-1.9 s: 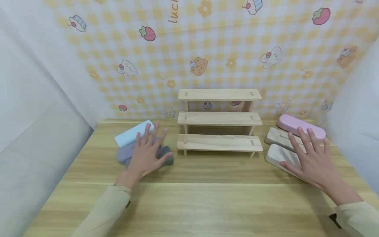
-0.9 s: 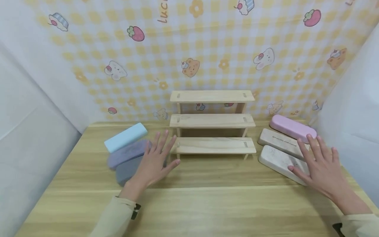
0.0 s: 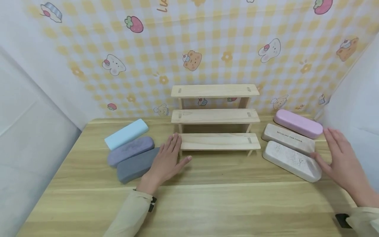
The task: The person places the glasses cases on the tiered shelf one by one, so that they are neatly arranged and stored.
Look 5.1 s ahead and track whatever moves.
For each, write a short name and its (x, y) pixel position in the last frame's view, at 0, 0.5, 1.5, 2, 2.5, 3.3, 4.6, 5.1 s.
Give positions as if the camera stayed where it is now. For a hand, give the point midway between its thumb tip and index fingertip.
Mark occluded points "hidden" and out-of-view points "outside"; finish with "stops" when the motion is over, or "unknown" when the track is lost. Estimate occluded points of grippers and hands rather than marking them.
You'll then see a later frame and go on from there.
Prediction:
pink glasses case: (298, 124) (298, 124) (298, 124) (298, 124) (298, 124) (300, 124) (310, 113) (305, 99)
right hand: (320, 142) (329, 133) (324, 131) (323, 130) unknown

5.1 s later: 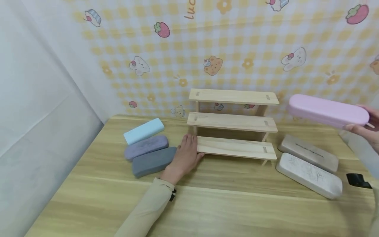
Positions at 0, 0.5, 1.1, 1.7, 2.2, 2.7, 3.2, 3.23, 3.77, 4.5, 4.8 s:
pink glasses case: (328, 111) (310, 103) (257, 89) (214, 84) (213, 88) (211, 91) stops
right hand: (354, 117) (334, 108) (276, 87) (232, 80) (228, 83) (226, 87) (226, 87) (226, 87) (237, 85) (298, 95) (314, 111)

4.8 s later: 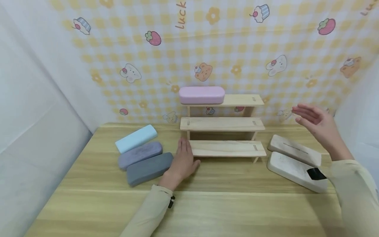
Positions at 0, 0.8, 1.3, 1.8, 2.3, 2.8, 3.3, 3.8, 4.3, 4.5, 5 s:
beige glasses case with lettering: (295, 151) (295, 151) (295, 151) (295, 151) (295, 151) (298, 148) (300, 146) (297, 145) (295, 145) (296, 145) (302, 146)
right hand: (296, 112) (321, 146) (324, 155) (319, 157) (316, 156) (315, 155) (315, 153) (316, 152) (313, 153) stops

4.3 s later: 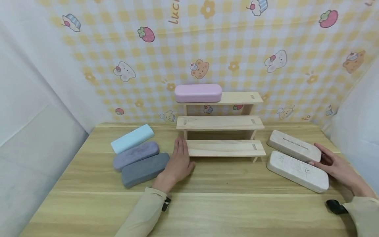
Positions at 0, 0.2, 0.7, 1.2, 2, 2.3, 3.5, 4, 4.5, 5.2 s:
beige glasses case with lettering: (294, 146) (294, 146) (298, 147) (303, 142) (313, 133) (310, 128) (284, 101) (271, 97) (260, 96) (254, 95)

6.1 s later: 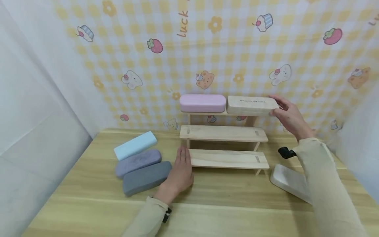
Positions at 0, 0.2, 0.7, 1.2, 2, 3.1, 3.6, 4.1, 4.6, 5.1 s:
white patterned glasses case: (296, 184) (296, 184) (296, 184) (296, 184) (296, 184) (302, 185) (302, 185) (307, 185) (305, 181) (312, 169)
right hand: (269, 104) (269, 103) (269, 102) (278, 107) (326, 176) (318, 186) (315, 188) (318, 186) (321, 184) (327, 172)

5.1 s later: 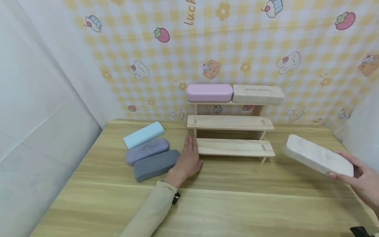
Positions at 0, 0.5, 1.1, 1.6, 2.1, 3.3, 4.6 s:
white patterned glasses case: (319, 157) (293, 138) (270, 131) (250, 125) (239, 121) (216, 118) (209, 118)
right hand: (333, 162) (306, 143) (282, 133) (262, 126) (249, 120) (224, 117) (217, 115)

